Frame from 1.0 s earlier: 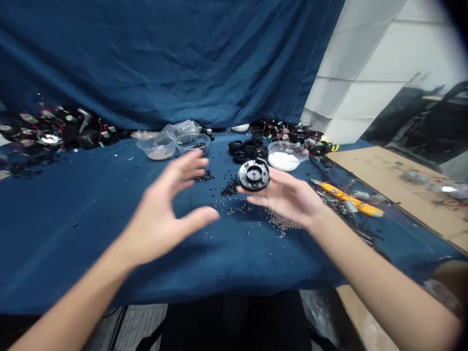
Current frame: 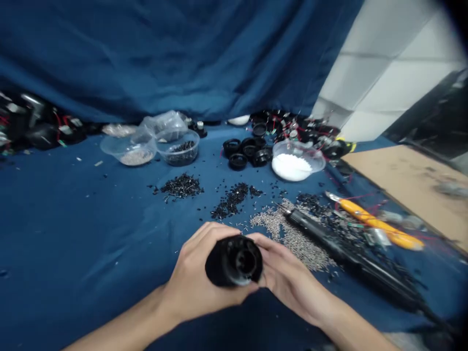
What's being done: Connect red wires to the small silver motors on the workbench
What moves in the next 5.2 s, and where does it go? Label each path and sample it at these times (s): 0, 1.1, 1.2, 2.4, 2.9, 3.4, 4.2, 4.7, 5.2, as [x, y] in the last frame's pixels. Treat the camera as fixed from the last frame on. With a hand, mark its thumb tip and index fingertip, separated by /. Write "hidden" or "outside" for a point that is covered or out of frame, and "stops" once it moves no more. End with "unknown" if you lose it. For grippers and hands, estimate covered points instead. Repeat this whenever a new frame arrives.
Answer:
round black plastic housing: [235, 261] [170, 244] [170, 244] [201, 226] [207, 230] [209, 234] stops
tangle of silver motors with red wires: [380, 234] [363, 228] [365, 224] [312, 188] [313, 189] [327, 190] [340, 192] [328, 194] [326, 193]
left hand: [249, 278]/[237, 237] [188, 257]/[173, 241] [189, 256]/[172, 241] [219, 229]/[210, 219] [235, 234]/[229, 219] [330, 190]/[322, 190] [344, 181]/[349, 172] unknown
right hand: [255, 248]/[242, 246] [361, 232]/[363, 224] [361, 232]/[363, 224] [346, 158]/[335, 169] [327, 167]/[328, 175] [355, 179]/[351, 190] [371, 178]/[363, 188] [352, 181]/[350, 193] [343, 177]/[340, 189]

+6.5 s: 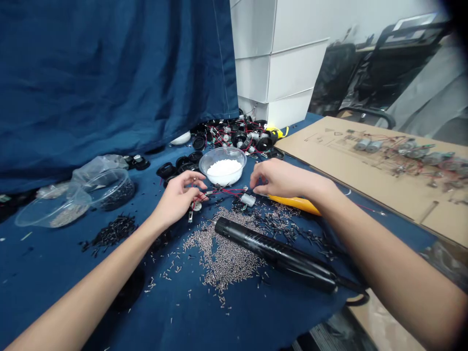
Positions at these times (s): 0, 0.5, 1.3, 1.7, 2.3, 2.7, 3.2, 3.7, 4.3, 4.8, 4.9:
tangle of silver motors with red wires: [233, 196] [234, 198] [230, 203] [226, 202] [226, 204] [225, 204] [225, 205] [224, 204] [225, 205] [220, 204] [220, 205]
left hand: [200, 189]/[205, 179] [227, 193]/[227, 184] [223, 201]/[224, 196] [214, 196]/[218, 190] [220, 220]/[217, 209] [221, 221]/[217, 214] [217, 216]/[218, 215] [216, 212]/[219, 207] [210, 219]/[217, 210] [214, 198]/[217, 201] [215, 199]/[218, 200]
right hand: [257, 192]/[254, 193] [245, 181]/[251, 187] [235, 192]/[234, 201] [234, 184]/[236, 190] [230, 186]/[233, 194] [231, 185]/[235, 193] [227, 189]/[229, 197] [227, 188]/[228, 196] [229, 188]/[227, 195] [226, 198]/[221, 203] [226, 198]/[222, 204]

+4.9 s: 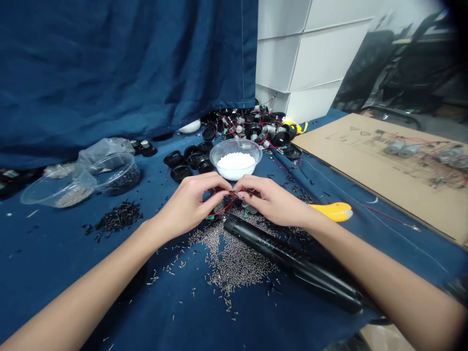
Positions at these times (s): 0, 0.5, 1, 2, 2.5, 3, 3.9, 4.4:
left hand: [228, 194]/[231, 196] [227, 210]/[229, 211] [222, 213]/[231, 189] [228, 201]/[235, 201] [228, 203]/[230, 206] [227, 200]/[230, 202] [209, 207]/[206, 216] [205, 215]/[229, 206]

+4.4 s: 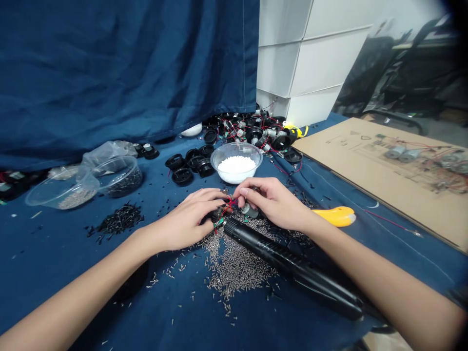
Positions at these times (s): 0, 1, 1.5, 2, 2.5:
tangle of silver motors with red wires: [234, 207] [237, 204] [239, 201] [240, 200] [247, 198]
left hand: [206, 218]/[230, 209] [224, 222]/[230, 218] [216, 215]/[219, 199] [222, 204]/[225, 192] [224, 200]/[224, 195]
right hand: [240, 191]/[236, 202] [246, 180]/[240, 185] [248, 178]/[239, 179] [251, 189]/[249, 196] [273, 162]/[264, 162]

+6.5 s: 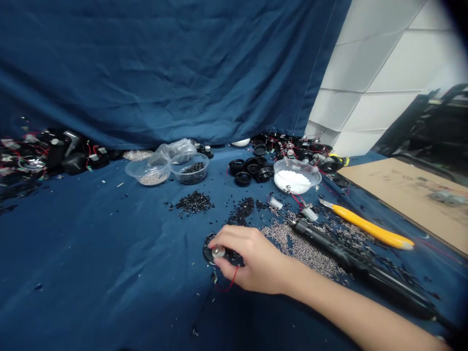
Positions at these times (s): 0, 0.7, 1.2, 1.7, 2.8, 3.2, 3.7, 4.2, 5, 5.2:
tangle of silver motors with red wires: [296, 205] [298, 205] [305, 198] [313, 196] [368, 210] [361, 215] [346, 225] [335, 243] [322, 223] [324, 223]
single silver motor with red wires: [218, 253] [250, 258] stops
right hand: [221, 260]/[210, 253] [308, 200]/[308, 199] [311, 189]/[314, 201] [322, 180]/[322, 194] [374, 207]/[376, 211] [376, 207]/[378, 213] [360, 229]/[355, 236] [355, 240]/[335, 246] [327, 248]/[330, 247] [328, 249]/[332, 250]

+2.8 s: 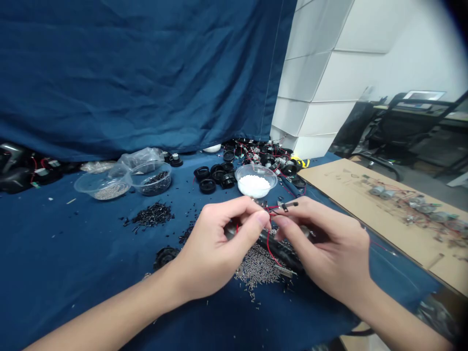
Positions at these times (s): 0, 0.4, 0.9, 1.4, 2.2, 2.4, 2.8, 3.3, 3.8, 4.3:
tangle of silver motors with red wires: [268, 223] [258, 229] [241, 241] [239, 258] [233, 238] [232, 239] [235, 247] [235, 240] [241, 242] [240, 245]
left hand: [266, 214]/[269, 234] [247, 201]/[252, 227] [224, 202]/[219, 234] [244, 257]/[222, 263] [231, 191]/[206, 222] [229, 185]/[207, 217] [242, 191]/[226, 225] [236, 198]/[222, 224] [248, 222]/[237, 235] [249, 223]/[241, 237]
right hand: [278, 219]/[277, 223] [276, 219]/[274, 226] [269, 240]/[258, 249] [264, 252]/[248, 259] [248, 260]/[249, 259] [247, 261]/[249, 262] [247, 259]/[248, 259] [245, 246]/[248, 251] [251, 247]/[251, 249] [252, 249]/[253, 250]

